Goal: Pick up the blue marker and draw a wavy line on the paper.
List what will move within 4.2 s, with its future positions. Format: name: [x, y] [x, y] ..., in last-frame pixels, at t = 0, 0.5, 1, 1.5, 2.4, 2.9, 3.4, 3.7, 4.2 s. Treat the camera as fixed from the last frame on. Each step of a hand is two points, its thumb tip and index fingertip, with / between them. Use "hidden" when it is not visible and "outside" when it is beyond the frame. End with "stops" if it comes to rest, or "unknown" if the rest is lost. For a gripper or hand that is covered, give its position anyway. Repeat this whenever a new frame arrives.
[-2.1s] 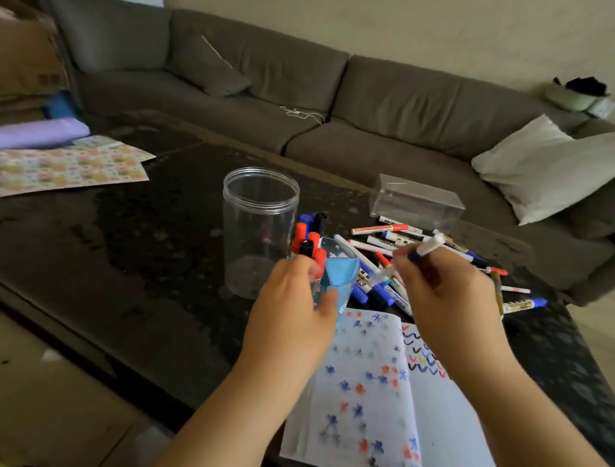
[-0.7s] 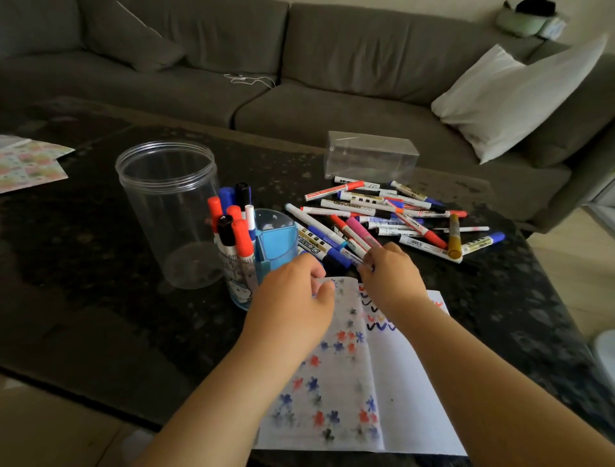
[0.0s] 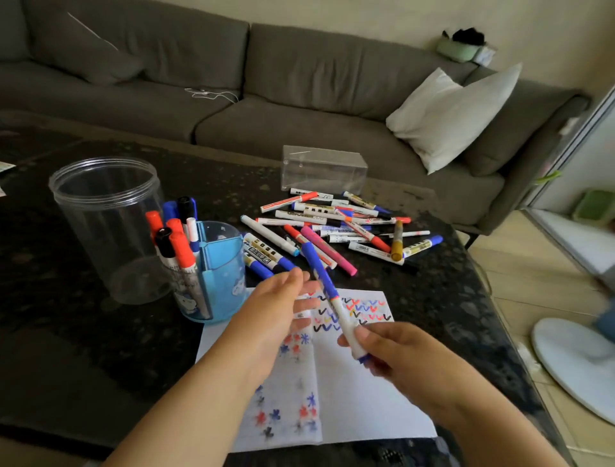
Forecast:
blue-capped white marker: [334, 300] [407, 380] [362, 331] [394, 391] [431, 344] [450, 323] [445, 323] [449, 324] [458, 313]
left hand: [300, 268]/[317, 275] [375, 303]/[402, 311] [350, 308]/[368, 319] [363, 315]/[382, 323] [338, 316]/[336, 316] [366, 339]/[362, 329] [368, 340]/[365, 324] [369, 341]/[366, 324] [348, 320]/[355, 308]
right hand: [349, 328]/[335, 346] [375, 320]/[364, 349] [355, 328]/[343, 343] [364, 326]/[351, 358] [411, 306]/[393, 300] [401, 309]/[395, 319] [401, 317]/[406, 327] [408, 317]/[412, 328] [418, 298]/[406, 310]

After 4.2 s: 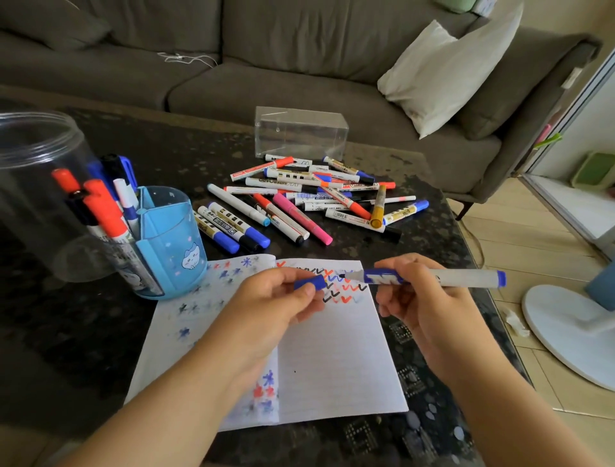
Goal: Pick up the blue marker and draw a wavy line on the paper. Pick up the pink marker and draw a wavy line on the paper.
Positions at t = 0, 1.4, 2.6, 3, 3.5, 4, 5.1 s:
blue-capped white marker: [428, 277] [362, 280] hidden hidden hidden hidden hidden
pink marker: [303, 219] [303, 219] [303, 219] [303, 219] [303, 219] [294, 212] [357, 339]
left hand: [311, 290]/[319, 277] [298, 281]/[293, 235] unknown
right hand: [389, 263]/[373, 277] [389, 264]/[381, 263] unknown

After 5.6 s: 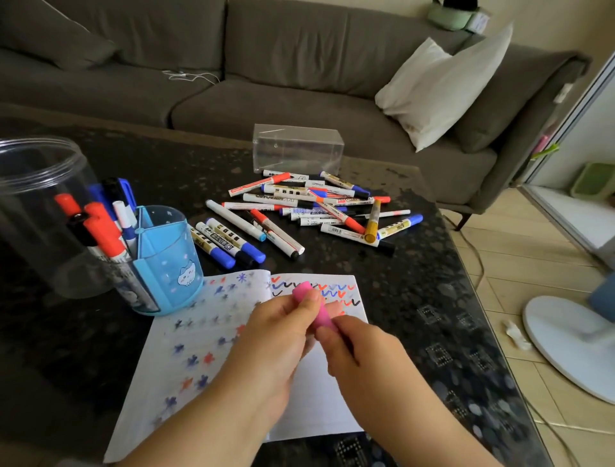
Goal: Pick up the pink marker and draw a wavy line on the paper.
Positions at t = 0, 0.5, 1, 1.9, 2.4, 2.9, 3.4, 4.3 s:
pink marker: [319, 314] [388, 327] [409, 298] [412, 300] [417, 304] [394, 311] [369, 282] hidden
left hand: [314, 283]/[336, 303] [292, 305]/[290, 305] [322, 340]/[309, 334] [322, 339]/[311, 338] [318, 323]/[326, 306] [349, 335]/[354, 331] [318, 299]/[326, 274] unknown
right hand: [318, 318]/[328, 350] [372, 289]/[357, 280] [367, 279]/[357, 294] [365, 293]/[371, 299] [389, 288]/[397, 311] [374, 291]/[398, 319] [356, 271]/[352, 293] unknown

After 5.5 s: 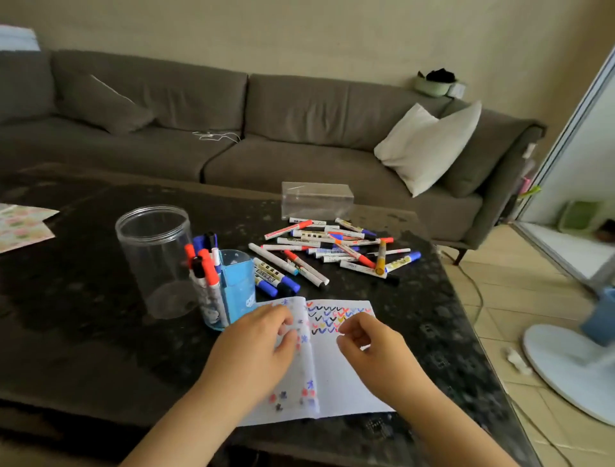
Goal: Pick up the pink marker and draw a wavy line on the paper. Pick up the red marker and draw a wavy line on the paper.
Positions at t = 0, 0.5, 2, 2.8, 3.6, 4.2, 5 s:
red-capped white marker: [307, 267] [307, 267] [363, 360] [346, 322] [342, 335] [409, 318] [415, 322]
left hand: [299, 318]/[298, 310] [306, 299]/[307, 287] [356, 312]/[363, 320] [341, 303]/[353, 309] [309, 291]/[330, 300] [333, 317]/[333, 316] [352, 342]/[347, 339]
right hand: [338, 335]/[338, 333] [321, 274]/[327, 262] [352, 322]/[339, 344] [345, 320]/[349, 346] [333, 328]/[352, 350] [390, 303]/[376, 295] [381, 316]/[386, 326]

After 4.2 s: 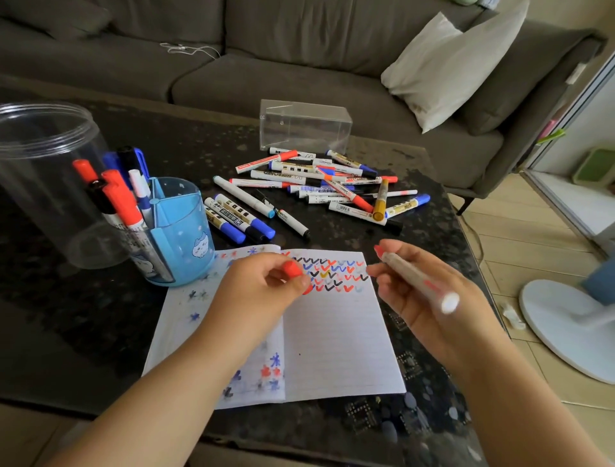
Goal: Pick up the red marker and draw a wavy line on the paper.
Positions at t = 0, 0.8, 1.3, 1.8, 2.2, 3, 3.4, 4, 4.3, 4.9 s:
red-capped white marker: [415, 277] [418, 280] [416, 282] [425, 277] [423, 260] [396, 266] [372, 273] [290, 286] outside hidden
left hand: [311, 274]/[311, 273] [336, 306]/[329, 302] [338, 304]/[331, 297] [334, 304]/[328, 301] [314, 268]/[323, 263] [345, 291]/[351, 306] [329, 297]/[334, 305] [171, 306]/[164, 297] unknown
right hand: [392, 257]/[373, 246] [377, 273]/[382, 285] [376, 281]/[382, 293] [378, 266]/[384, 277] [388, 240]/[391, 266] [381, 243]/[388, 273] [360, 248]/[359, 282] [282, 281]/[281, 284] outside outside

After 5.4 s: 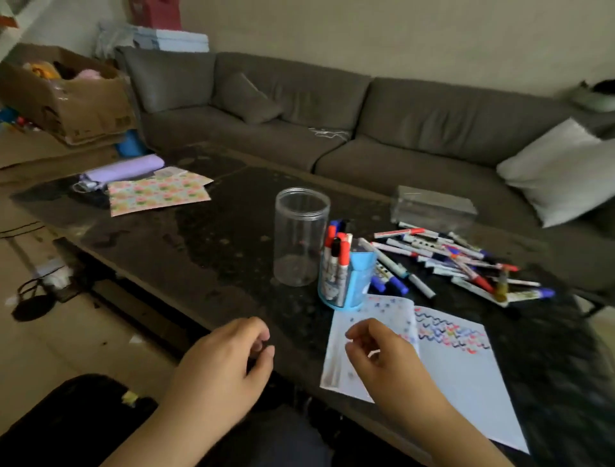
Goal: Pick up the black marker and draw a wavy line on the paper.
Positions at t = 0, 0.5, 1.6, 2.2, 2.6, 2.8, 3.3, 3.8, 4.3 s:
black-capped white marker: [416, 281] [416, 281] [447, 378] [473, 396] [439, 358] [444, 362] [526, 379] [570, 367] [545, 356]
left hand: [280, 342]/[277, 337] [435, 297]/[431, 295] [441, 319]/[454, 327] [464, 329]/[476, 336] [438, 329]/[451, 337] [428, 314]/[433, 316] [447, 338]/[450, 334] [472, 363]/[471, 356] [479, 368]/[477, 357]
right hand: [344, 342]/[344, 341] [461, 321]/[459, 313] [460, 400]/[453, 406] [469, 334]/[463, 354] [441, 349]/[433, 361] [447, 354]/[436, 367] [514, 341]/[501, 330] [520, 336]/[519, 347] [506, 344]/[504, 351]

